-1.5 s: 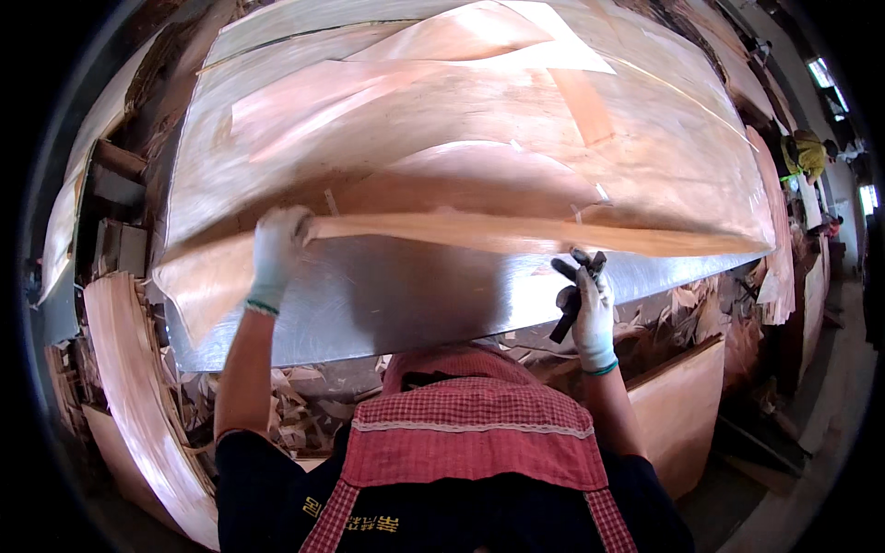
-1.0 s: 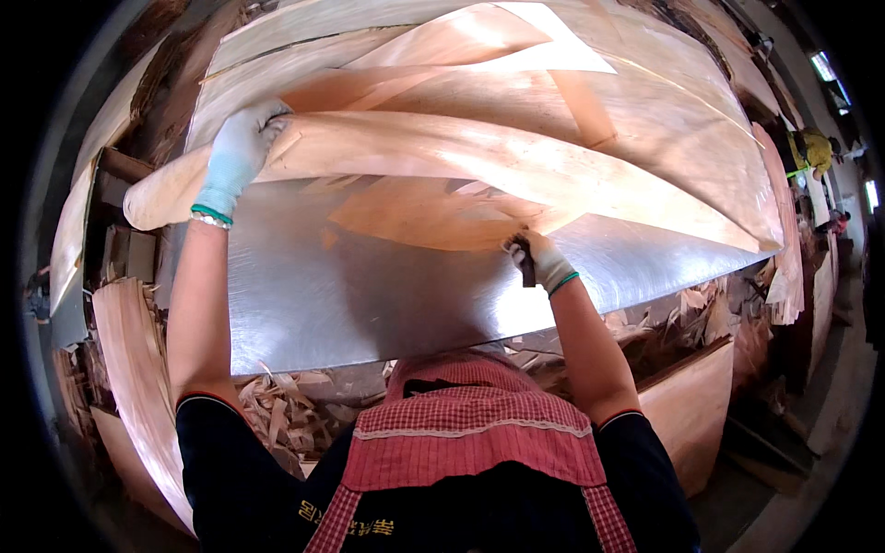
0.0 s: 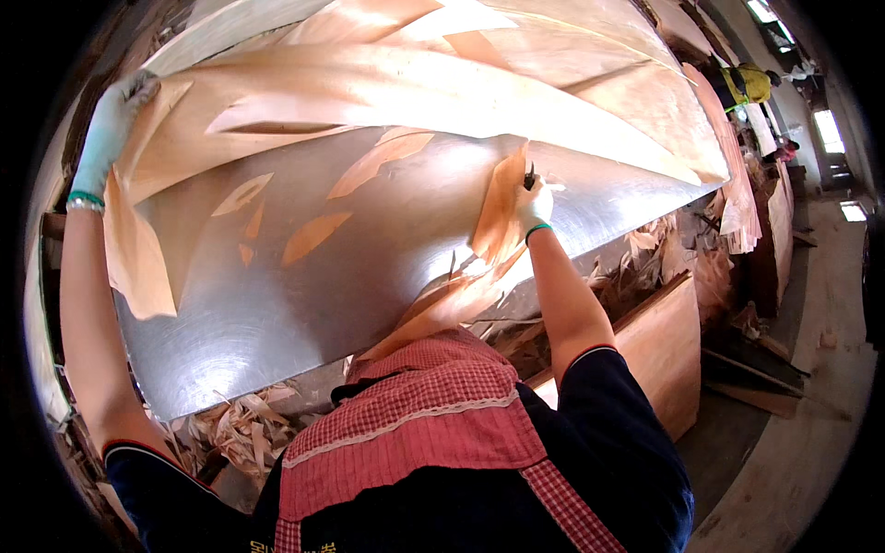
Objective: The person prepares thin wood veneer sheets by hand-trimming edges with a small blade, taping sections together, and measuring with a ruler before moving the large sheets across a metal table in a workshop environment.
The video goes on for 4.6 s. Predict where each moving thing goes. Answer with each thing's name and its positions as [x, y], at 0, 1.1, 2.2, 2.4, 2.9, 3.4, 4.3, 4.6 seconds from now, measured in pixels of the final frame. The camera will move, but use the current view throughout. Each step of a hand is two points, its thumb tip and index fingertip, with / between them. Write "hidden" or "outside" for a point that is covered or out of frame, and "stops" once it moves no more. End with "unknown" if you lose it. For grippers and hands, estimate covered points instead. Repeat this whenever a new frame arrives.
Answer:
large patched veneer sheet: [415, 76] [404, 83] [291, 110] stops
small black knife: [530, 178] [512, 180] hidden hidden hidden [465, 324] [174, 431] [157, 419]
bunch of long pink veneer strips: [394, 24] [394, 24] [394, 24] [394, 24] [284, 32] hidden hidden hidden
bunch of curled veneer offcuts: [484, 256] [481, 251] [562, 328] [566, 319] hidden hidden hidden hidden
left hand: [153, 85]/[150, 83] [133, 116]/[140, 102] [228, 270]/[227, 242] [231, 154]/[221, 135] [240, 109]/[237, 97] unknown
right hand: [515, 180]/[530, 178] [523, 133]/[522, 136] [626, 278]/[628, 280] [618, 279]/[617, 283] [521, 409]/[518, 414] [449, 308]/[434, 295] [146, 409]/[157, 415] [136, 399]/[144, 406]

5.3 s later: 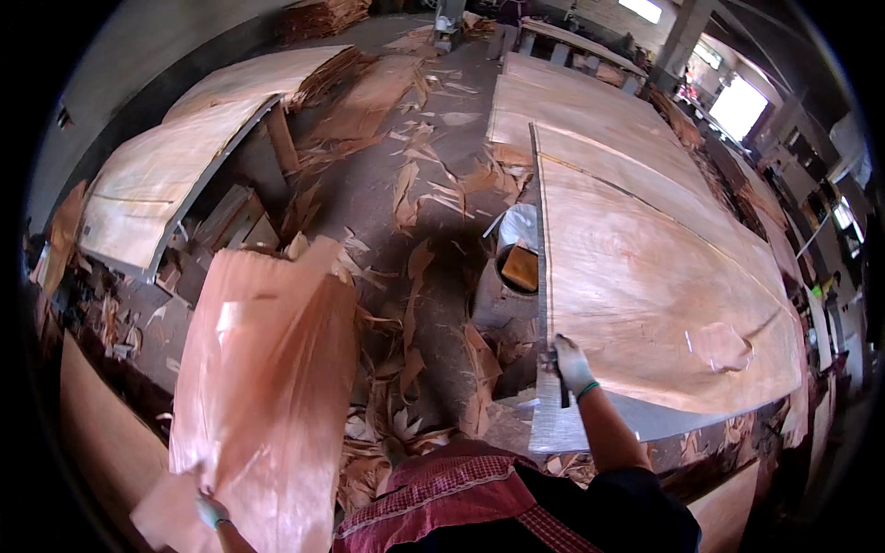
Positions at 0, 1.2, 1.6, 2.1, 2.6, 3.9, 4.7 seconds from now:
small black knife: [560, 380] [566, 356] [547, 289] [552, 229] [497, 170] [513, 145] [532, 167]
long bamboo stick: [664, 214] [664, 214] [658, 184] [598, 149] [560, 127] [556, 77] [602, 88]
left hand: [207, 487]/[205, 486] [520, 173]/[526, 170] [555, 178]/[561, 173] [497, 166]/[493, 167] [429, 150]/[426, 152] [440, 154]/[435, 156] [532, 171]/[523, 172]
right hand: [559, 336]/[551, 345] [558, 309]/[559, 323] [543, 283]/[546, 290] [564, 214]/[559, 222] [516, 169]/[518, 174] [521, 137]/[520, 140] [551, 166]/[544, 166]

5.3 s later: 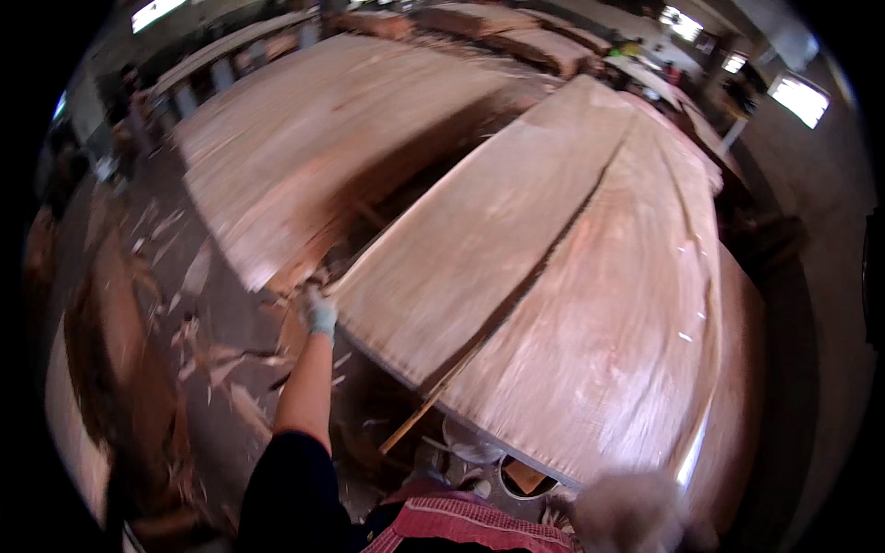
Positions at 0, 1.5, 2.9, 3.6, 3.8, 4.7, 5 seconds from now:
large patched veneer sheet: [567, 270] [714, 356] [783, 439] [781, 460] [780, 464] [764, 469] [761, 466]
small black knife: hidden [586, 420] [780, 512] [779, 522] [776, 527] [761, 516] [750, 525]
long bamboo stick: [532, 276] [680, 355] hidden hidden hidden [752, 542] [742, 548]
left hand: [341, 294]/[327, 286] [540, 484]/[528, 475] [699, 491]/[700, 484] [703, 499]/[696, 496] [695, 506]/[689, 502] [696, 501]/[692, 498] [686, 511]/[681, 509]
right hand: [579, 427]/[560, 419] [580, 420]/[575, 423] [777, 508]/[775, 511] [776, 519]/[775, 520] [773, 525]/[772, 526] [760, 516]/[761, 515] [749, 524]/[750, 523]

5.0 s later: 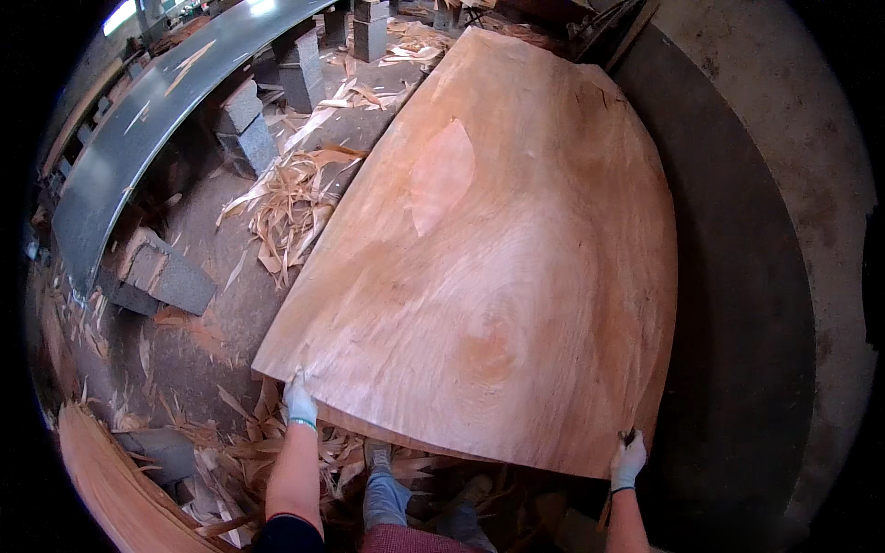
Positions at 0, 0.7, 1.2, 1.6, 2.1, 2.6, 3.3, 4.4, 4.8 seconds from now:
large patched veneer sheet: [498, 242] [504, 265] [471, 296] [469, 316] [499, 372] [503, 358] [529, 301] [520, 227] [520, 227]
small black knife: [629, 438] [630, 447] [646, 444] [632, 437] [611, 439] [607, 446] [638, 510] [622, 491] [565, 494]
long bamboo stick: [607, 509] [610, 514] [626, 507] [616, 501] [593, 495] [617, 491] [647, 484] [662, 319] [635, 305]
left hand: [301, 367]/[304, 364] [327, 406]/[329, 401] [351, 413]/[350, 412] [363, 416]/[369, 416] [337, 420]/[338, 421] [329, 426]/[328, 429] [424, 441]/[417, 418] [399, 492]/[384, 484] [554, 454]/[540, 441]
right hand: [625, 437]/[632, 432] [625, 443]/[634, 438] [639, 439]/[655, 433] [631, 442]/[643, 434] [607, 441]/[616, 440] [599, 444]/[611, 444] [636, 506]/[642, 509] [621, 488]/[623, 492] [562, 490]/[561, 497]

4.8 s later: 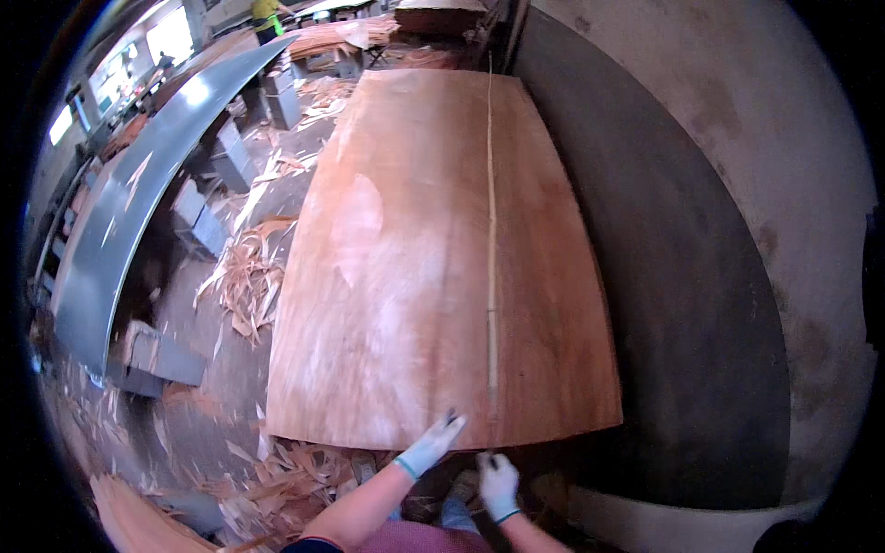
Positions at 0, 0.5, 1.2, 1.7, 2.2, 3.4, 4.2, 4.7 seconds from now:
small black knife: [488, 460] [378, 458] [280, 376] [293, 370] [263, 327] [251, 449] [213, 461] [270, 457]
long bamboo stick: [492, 276] [306, 283] [246, 289] [264, 267] [216, 275] [227, 379] [214, 393] [249, 398]
left hand: [456, 421]/[449, 414] [297, 440]/[298, 444] [263, 456]/[265, 468] [268, 455]/[268, 465] [230, 415]/[240, 429] [206, 503]/[210, 503] [183, 483]/[182, 484] [212, 493]/[216, 492]
right hand: [481, 456]/[487, 464] [366, 461]/[372, 455] [258, 339]/[263, 349] [274, 334]/[277, 344] [236, 294]/[244, 304] [236, 432]/[246, 439] [206, 434]/[213, 436] [263, 452]/[272, 457]

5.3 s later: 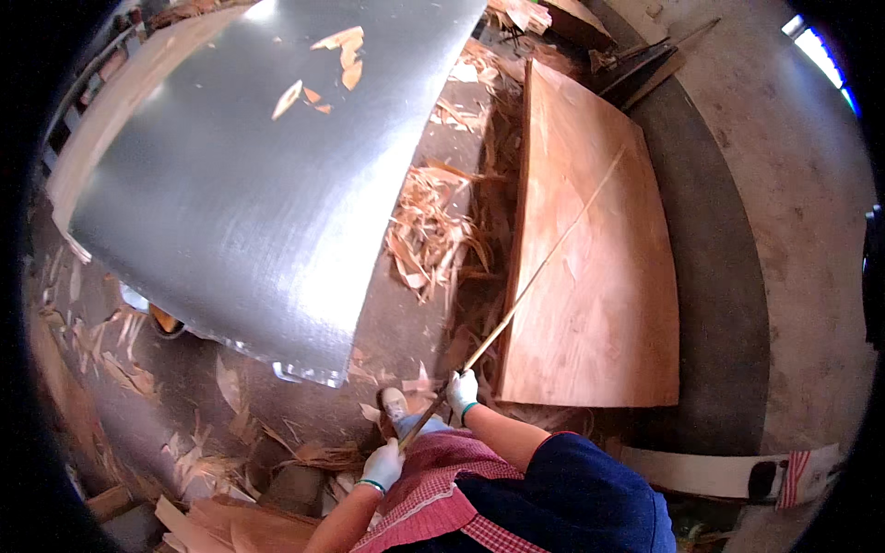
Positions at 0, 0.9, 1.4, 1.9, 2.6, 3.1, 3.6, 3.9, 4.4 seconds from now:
small black knife: [458, 380] [142, 279] [67, 268] [58, 268] [84, 275] [87, 278] [91, 267] [95, 263] [86, 247]
long bamboo stick: [514, 307] [139, 268] [68, 256] hidden [48, 198] [81, 216] stops
large plain veneer sheet: [118, 104] [118, 104] [118, 104] [118, 104] [118, 104] [118, 104] [93, 210] [93, 211] [83, 207]
right hand: [453, 371]/[459, 373] [131, 231]/[136, 238] [61, 261]/[71, 254] [54, 272]/[59, 273] [83, 267]/[88, 268] [93, 261]/[95, 267] [93, 258]/[98, 259] [94, 261]/[97, 262] [85, 245]/[86, 247]

